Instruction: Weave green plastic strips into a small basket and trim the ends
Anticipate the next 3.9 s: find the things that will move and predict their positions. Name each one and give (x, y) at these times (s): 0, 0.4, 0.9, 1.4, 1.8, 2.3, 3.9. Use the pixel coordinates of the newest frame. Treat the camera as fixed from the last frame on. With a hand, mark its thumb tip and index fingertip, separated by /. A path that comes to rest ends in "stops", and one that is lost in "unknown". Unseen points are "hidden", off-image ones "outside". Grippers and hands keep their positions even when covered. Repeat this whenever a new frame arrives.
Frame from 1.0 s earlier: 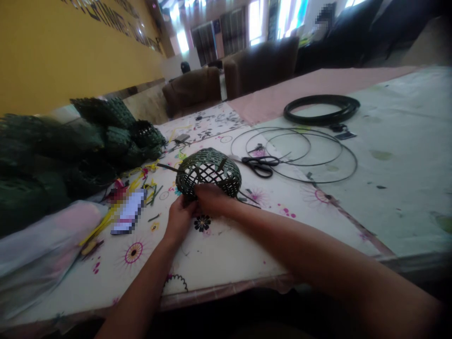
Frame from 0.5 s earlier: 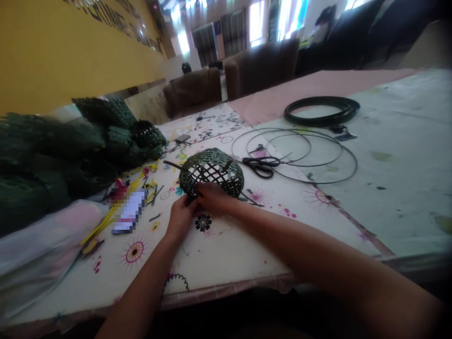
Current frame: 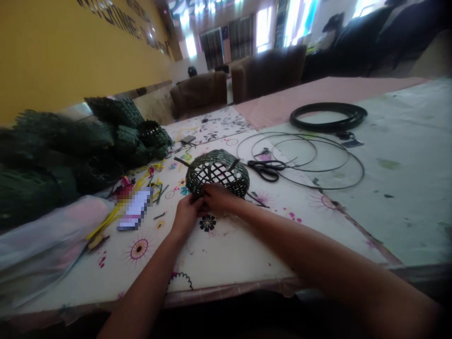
small green woven basket: (218, 173) (218, 173) (220, 170) (217, 167) (203, 169) (199, 173) (198, 169)
left hand: (206, 198)/(203, 197) (206, 198)/(201, 196) (204, 193)/(200, 195) (198, 192)/(201, 195) (194, 193)/(196, 196) (191, 192)/(193, 194) (214, 182)/(207, 181)

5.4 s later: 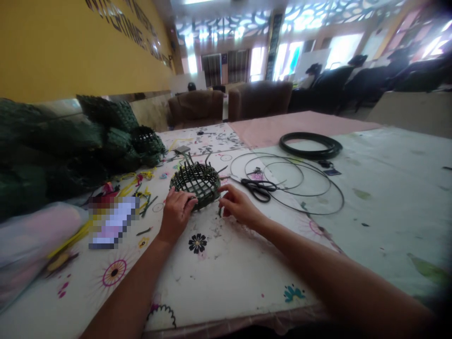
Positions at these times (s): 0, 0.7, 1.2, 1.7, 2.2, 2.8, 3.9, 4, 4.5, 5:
small green woven basket: (196, 185) (198, 184) (199, 185) (206, 185) (202, 184) (209, 176) (219, 169) (218, 169) (211, 179) (215, 174)
left hand: (197, 199)/(196, 200) (199, 203)/(196, 191) (198, 202)/(196, 203) (205, 206)/(204, 208) (197, 205)/(198, 205) (194, 203)/(195, 203) (194, 202)/(199, 193) (194, 203)/(199, 193) (198, 199)/(193, 206) (196, 199)/(197, 197)
right hand: (220, 201)/(218, 194) (221, 200)/(213, 187) (219, 200)/(214, 193) (217, 208)/(219, 213) (214, 208)/(209, 204) (237, 174)/(233, 168) (236, 177)/(247, 153) (236, 176)/(245, 154) (226, 190)/(236, 161) (229, 188)/(240, 158)

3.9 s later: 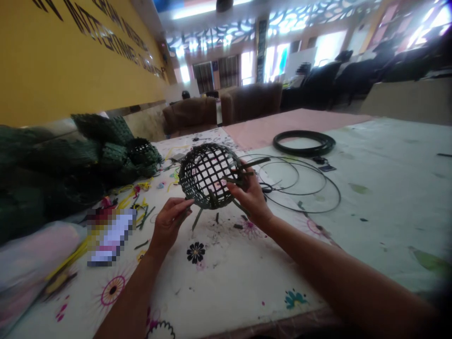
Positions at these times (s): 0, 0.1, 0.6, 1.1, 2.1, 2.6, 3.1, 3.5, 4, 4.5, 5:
small green woven basket: (210, 176) (210, 176) (204, 187) (208, 182) (186, 196) (188, 199) (187, 201) (181, 201) (185, 201) (187, 200) (189, 200)
black-handled scissors: (263, 188) (263, 188) (263, 188) (263, 188) (243, 189) (238, 193) (215, 186) (176, 259) (193, 231) (194, 229) (196, 225)
left hand: (188, 211)/(193, 201) (188, 212)/(193, 202) (193, 208)/(189, 215) (191, 208)/(192, 205) (179, 204)/(179, 205) (178, 203)/(181, 208) (174, 202)/(177, 206) (165, 202)/(167, 209) (175, 204)/(177, 210) (180, 206)/(183, 212) (183, 207)/(186, 214)
right hand: (227, 183)/(237, 158) (227, 182)/(236, 159) (219, 196)/(227, 167) (222, 194)/(231, 164) (252, 193)/(246, 186) (246, 199)/(243, 192) (222, 199)/(216, 177) (193, 287)/(176, 243) (197, 245)/(195, 221) (198, 243)/(201, 219) (202, 238)/(203, 211)

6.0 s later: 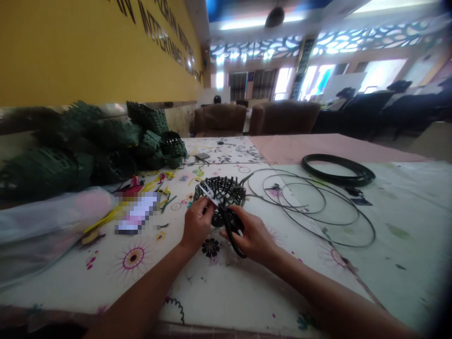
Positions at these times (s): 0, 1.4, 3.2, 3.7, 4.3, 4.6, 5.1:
small green woven basket: (220, 196) (224, 199) (237, 196) (231, 198) (231, 199) (237, 197) (238, 196)
black-handled scissors: (225, 218) (273, 189) (284, 198) stops
left hand: (214, 204)/(216, 209) (210, 200)/(207, 205) (219, 212)/(214, 216) (216, 218)/(212, 221) (219, 222)/(214, 222) (219, 223)/(219, 218) (219, 216)/(216, 218)
right hand: (222, 231)/(226, 213) (269, 195)/(271, 194) (246, 206)/(254, 182) (241, 213)/(246, 188) (242, 211)/(246, 186) (246, 204)/(253, 181) (246, 205)/(253, 181)

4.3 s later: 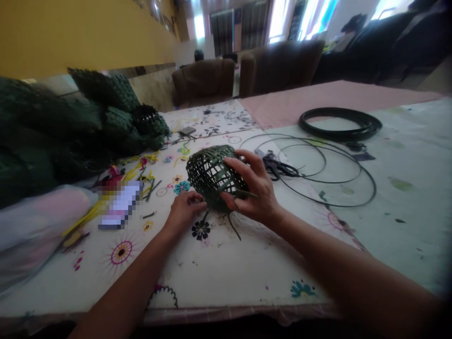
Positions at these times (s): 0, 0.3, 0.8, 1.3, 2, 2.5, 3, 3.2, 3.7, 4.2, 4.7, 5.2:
right hand: (226, 191)/(226, 161) (231, 182)/(235, 153) (231, 183)/(235, 153) (224, 194)/(224, 163) (222, 200)/(218, 168) (221, 200)/(219, 168) (223, 195)/(222, 163) (224, 193)/(224, 161) (223, 194)/(222, 162) (223, 193)/(223, 161) (228, 187)/(230, 155) (229, 185)/(228, 156)

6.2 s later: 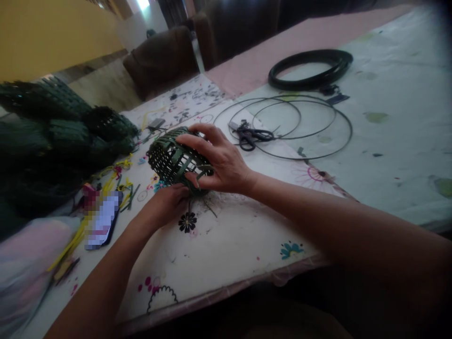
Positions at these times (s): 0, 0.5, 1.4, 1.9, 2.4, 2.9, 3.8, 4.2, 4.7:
small green woven basket: (179, 160) (181, 162) (185, 162) (186, 160) (187, 160) (188, 159) stops
left hand: (183, 199)/(186, 205) (182, 196)/(183, 197) (186, 191)/(185, 196) (187, 188)/(187, 191) (188, 187)/(185, 193) (185, 187)/(188, 191) (188, 185)/(186, 191) (189, 184)/(185, 191) (183, 176)/(187, 189)
right hand: (190, 172)/(177, 141) (193, 173)/(176, 144) (197, 172)/(182, 140) (199, 168)/(185, 137) (197, 170)/(184, 139) (199, 167)/(187, 135) (198, 167)/(186, 136) (198, 166)/(187, 136) (203, 160)/(192, 131)

